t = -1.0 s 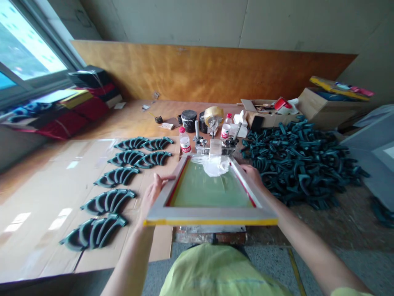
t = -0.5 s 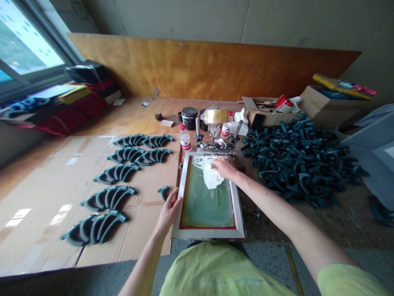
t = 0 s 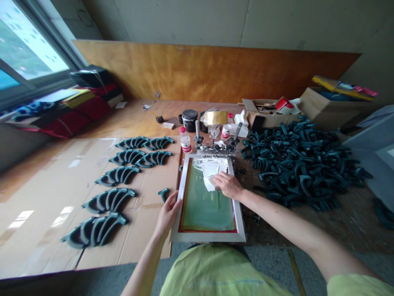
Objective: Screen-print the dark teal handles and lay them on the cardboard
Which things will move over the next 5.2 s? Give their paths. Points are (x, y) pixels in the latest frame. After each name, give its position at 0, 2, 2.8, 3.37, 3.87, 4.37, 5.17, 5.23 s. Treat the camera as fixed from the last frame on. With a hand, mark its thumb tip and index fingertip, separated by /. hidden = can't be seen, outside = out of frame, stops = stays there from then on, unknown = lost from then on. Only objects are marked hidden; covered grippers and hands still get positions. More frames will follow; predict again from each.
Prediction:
screen-printing frame with green mesh: (208, 198) (210, 141) (208, 198) (208, 197) (209, 198) (212, 153) (210, 142) (210, 142)
small squeegee: (215, 181) hidden (216, 154) (222, 180) (220, 172) hidden hidden hidden
dark teal handle: hidden (220, 181) hidden hidden hidden (218, 181) (150, 212) (150, 212)
left hand: (181, 199)/(179, 193) (170, 176)/(168, 184) (181, 196)/(178, 188) (182, 198)/(180, 191) (182, 197)/(180, 190) (160, 146)/(173, 150) (154, 210)/(158, 216) (154, 210)/(157, 217)
right hand: (220, 181)/(215, 183) (226, 176)/(228, 179) (225, 162)/(225, 148) (225, 182)/(221, 185) (220, 176)/(214, 173) (232, 163)/(232, 161) (278, 187)/(275, 183) (282, 188)/(280, 183)

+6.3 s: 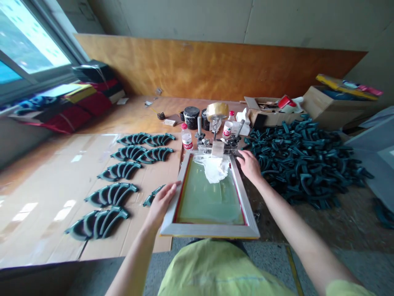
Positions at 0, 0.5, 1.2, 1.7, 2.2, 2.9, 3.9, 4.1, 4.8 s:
screen-printing frame with green mesh: (210, 191) (208, 192) (209, 194) (214, 137) (213, 136) (213, 136) (210, 194) stops
small squeegee: (217, 149) (218, 175) (218, 159) hidden hidden hidden (217, 153) (219, 158) (219, 180)
dark teal handle: hidden hidden hidden (219, 177) (188, 200) (155, 208) (149, 209) stops
left hand: (176, 184)/(179, 181) (184, 194)/(183, 190) (182, 193)/(179, 187) (163, 138)/(177, 142) (190, 200)/(192, 206) (158, 199)/(157, 209) (181, 195)/(176, 186) (183, 196)/(179, 189) (182, 196)/(181, 191)
right hand: (237, 159)/(235, 151) (224, 175)/(220, 177) (219, 166)/(214, 158) (230, 172)/(229, 167) (218, 196)/(210, 194) (253, 173)/(251, 172) (228, 157)/(227, 148) (220, 163)/(217, 161) (222, 180)/(218, 180)

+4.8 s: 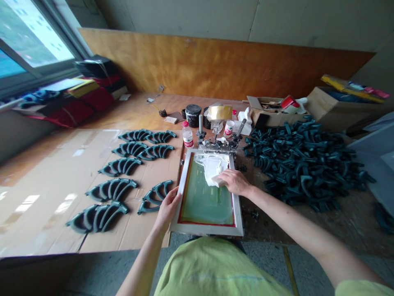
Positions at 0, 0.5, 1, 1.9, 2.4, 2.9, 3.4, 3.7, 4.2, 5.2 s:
screen-printing frame with green mesh: (207, 192) (213, 164) (225, 138) (225, 138) (225, 138) (225, 138) (225, 138) (225, 138) (225, 138) (208, 193)
small squeegee: (219, 179) (219, 144) hidden hidden hidden hidden hidden hidden hidden (218, 174)
dark teal handle: (166, 187) (166, 187) (166, 187) (166, 187) (165, 187) (167, 189) (166, 165) stops
dark teal handle: (159, 191) (159, 191) (159, 191) (159, 191) (158, 191) (160, 192) (160, 165) (161, 164) (161, 165) (160, 168)
dark teal handle: (152, 197) (152, 197) (152, 197) (152, 197) (151, 196) (152, 194) (154, 165) (155, 164) (155, 166) (154, 169)
dark teal handle: (147, 206) (147, 206) (147, 206) (147, 206) (146, 202) (145, 200) (148, 168) stops
dark teal handle: hidden hidden (206, 183) (147, 211) (142, 213) (139, 208) (142, 172) stops
dark teal handle: hidden hidden hidden (273, 206) (270, 185) (274, 187) (247, 170) (216, 175) (218, 178) hidden
left hand: (181, 193)/(180, 188) (158, 153)/(175, 155) (200, 186)/(206, 189) (153, 210)/(153, 213) (170, 191)/(159, 198) (168, 199)/(158, 199) (167, 172)/(159, 171) (166, 172)/(158, 167) (163, 142)/(171, 143) (183, 189)/(181, 183)
right hand: (222, 179)/(217, 179) (238, 149)/(238, 147) (213, 189)/(211, 187) (263, 192)/(260, 189) (270, 195)/(263, 191) (276, 190)/(273, 186) (246, 170)/(246, 170) (214, 176)/(212, 177) (214, 193)/(208, 181) (225, 175)/(220, 177)

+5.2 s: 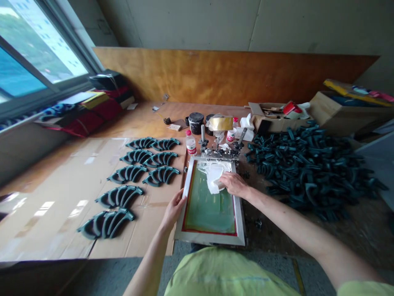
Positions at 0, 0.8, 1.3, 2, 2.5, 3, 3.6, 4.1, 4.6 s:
screen-printing frame with green mesh: (211, 201) (211, 203) (219, 150) (218, 150) (218, 150) (218, 150) (218, 150) (212, 202) (211, 201)
small squeegee: (220, 182) (218, 160) hidden hidden hidden hidden hidden (219, 158) (222, 181)
dark teal handle: hidden hidden (222, 184) (167, 205) (163, 208) stops
dark teal handle: hidden hidden hidden hidden (271, 186) (254, 187) (225, 183) hidden hidden
left hand: (186, 197)/(184, 190) (183, 194)/(183, 187) (174, 151)/(181, 152) (172, 202)/(170, 211) (163, 204)/(161, 213) (165, 195)/(165, 202) (172, 160)/(178, 160) (183, 194)/(182, 188) (186, 199)/(183, 193)
right hand: (227, 183)/(222, 185) (221, 164)/(217, 152) (228, 187)/(228, 180) (271, 193)/(267, 188) (266, 190)/(263, 188) (249, 182)/(247, 184) (212, 192)/(209, 181) (235, 164)/(235, 156) (225, 181)/(221, 184)

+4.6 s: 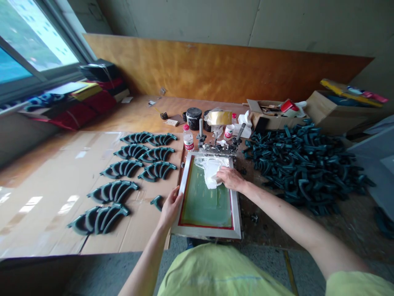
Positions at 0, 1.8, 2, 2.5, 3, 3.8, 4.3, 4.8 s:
screen-printing frame with green mesh: (208, 195) (214, 140) (214, 140) (214, 140) (211, 184) (208, 194) (208, 196) (214, 138)
small squeegee: (220, 176) hidden hidden hidden (220, 148) (223, 175) (218, 157) hidden
dark teal handle: hidden hidden (279, 200) (220, 178) hidden hidden hidden (219, 180)
left hand: (182, 193)/(180, 188) (157, 210)/(161, 216) (154, 213)/(157, 221) (170, 160)/(171, 163) (167, 172)/(175, 173) (182, 195)/(182, 192) (180, 192)/(177, 186) (166, 141)/(177, 143)
right hand: (223, 176)/(219, 179) (267, 194)/(261, 193) (282, 198)/(276, 198) (219, 182)/(216, 178) unknown

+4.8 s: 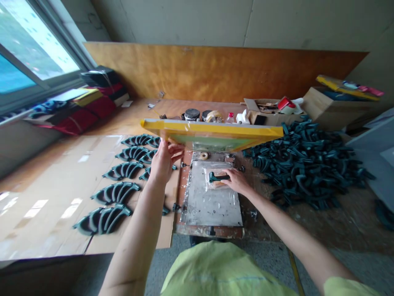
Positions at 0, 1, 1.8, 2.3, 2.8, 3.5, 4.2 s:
screen-printing frame with green mesh: (211, 137) (203, 138) (207, 181) (208, 194) (207, 194) (210, 144) (200, 139)
small squeegee: hidden hidden (217, 146) (216, 169) (215, 179) hidden hidden
dark teal handle: (218, 178) (150, 213) (148, 214) stops
dark teal handle: hidden (244, 176) hidden hidden hidden (218, 177) (141, 230)
left hand: (164, 141)/(175, 142) (158, 205)/(154, 217) (166, 170)/(174, 172) (182, 193)/(179, 188) (182, 193)/(181, 192) (162, 141)/(177, 146) (144, 228)/(152, 226)
right hand: (226, 177)/(225, 172) (240, 182)/(242, 177) (236, 163)/(233, 162) (220, 171)/(217, 172) (219, 179)/(215, 179) (228, 170)/(229, 166) (276, 202)/(269, 201)

